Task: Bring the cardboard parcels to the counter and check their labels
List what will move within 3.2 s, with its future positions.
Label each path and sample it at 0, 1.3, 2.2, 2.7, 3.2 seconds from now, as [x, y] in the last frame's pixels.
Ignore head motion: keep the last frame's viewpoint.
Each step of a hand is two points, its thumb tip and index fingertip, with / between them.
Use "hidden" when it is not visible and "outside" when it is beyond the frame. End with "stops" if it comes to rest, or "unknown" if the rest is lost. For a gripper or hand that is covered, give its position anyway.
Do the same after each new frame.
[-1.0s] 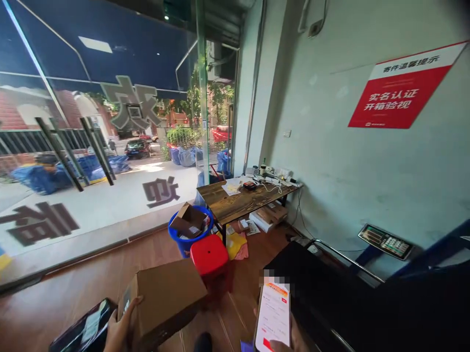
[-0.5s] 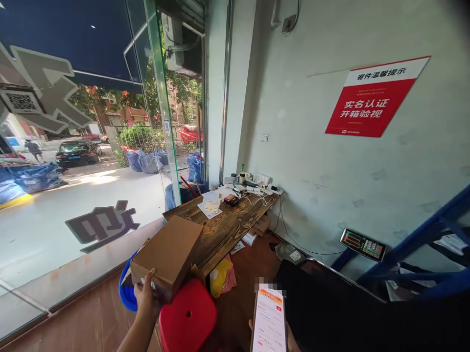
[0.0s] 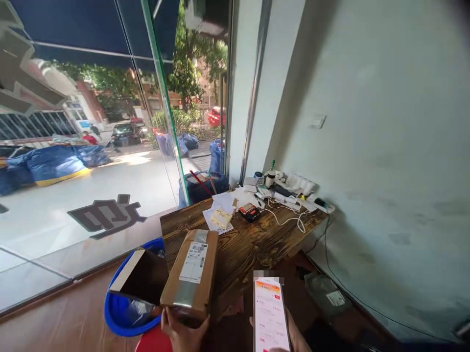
large taped cardboard box: [192, 272] [214, 242] [206, 261] [200, 274] [200, 274]
smartphone: hidden [242, 269] [229, 323] outside hidden

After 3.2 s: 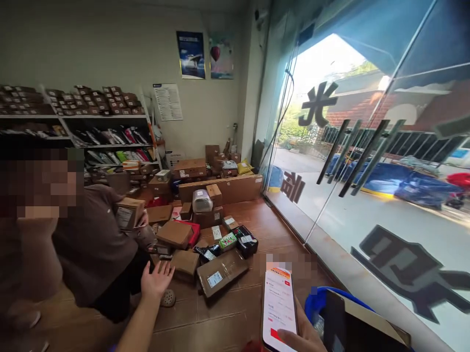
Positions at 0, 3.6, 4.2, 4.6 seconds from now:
smartphone: [279, 308] outside outside outside
left hand: [153, 261]/[161, 260] outside outside outside

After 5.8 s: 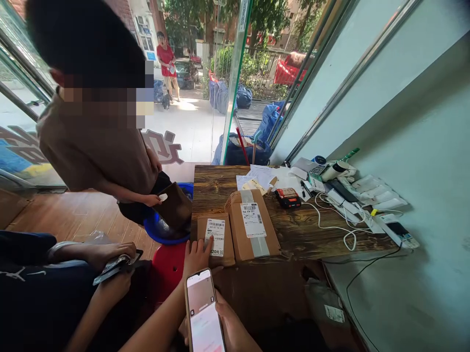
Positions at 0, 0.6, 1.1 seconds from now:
right hand: [216, 300]/[198, 285] [217, 301]/[181, 331] [226, 312]/[195, 319]

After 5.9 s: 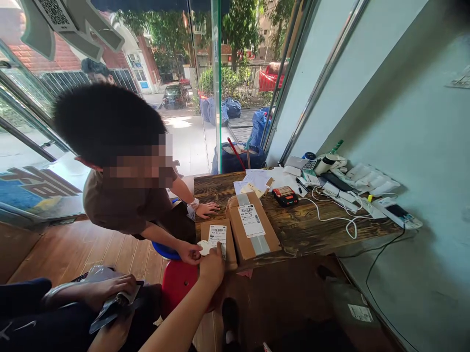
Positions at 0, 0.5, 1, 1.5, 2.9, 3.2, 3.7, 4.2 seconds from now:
smartphone: hidden [253, 316] [228, 296] [214, 299] [211, 286] [213, 298] [260, 286] [284, 238]
left hand: [219, 260]/[218, 243] [214, 267]/[216, 257] [188, 314]/[192, 304] unknown

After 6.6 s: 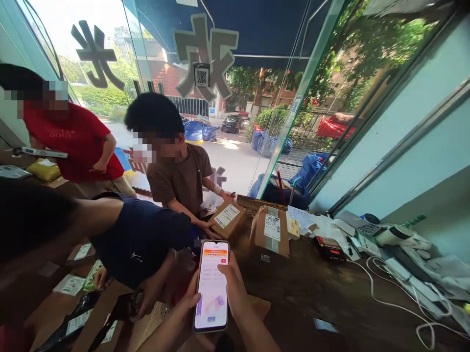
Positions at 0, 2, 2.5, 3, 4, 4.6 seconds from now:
smartphone: [212, 285] hidden hidden [156, 287] outside hidden
right hand: [219, 265]/[217, 256] [183, 227]/[176, 216] [171, 232]/[168, 219] [167, 262]/[163, 263] [67, 338]/[48, 349] unknown

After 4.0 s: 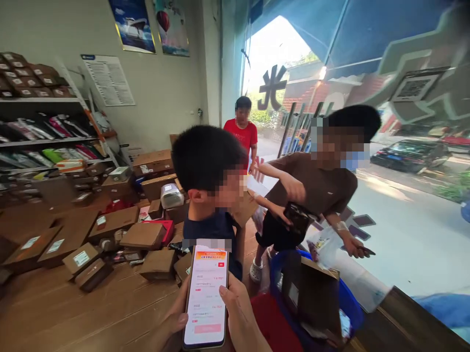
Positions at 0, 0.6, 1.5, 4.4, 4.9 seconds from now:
smartphone: [207, 295] [84, 257] outside outside outside
right hand: [220, 283]/[206, 273] [100, 236]/[95, 258] outside outside outside

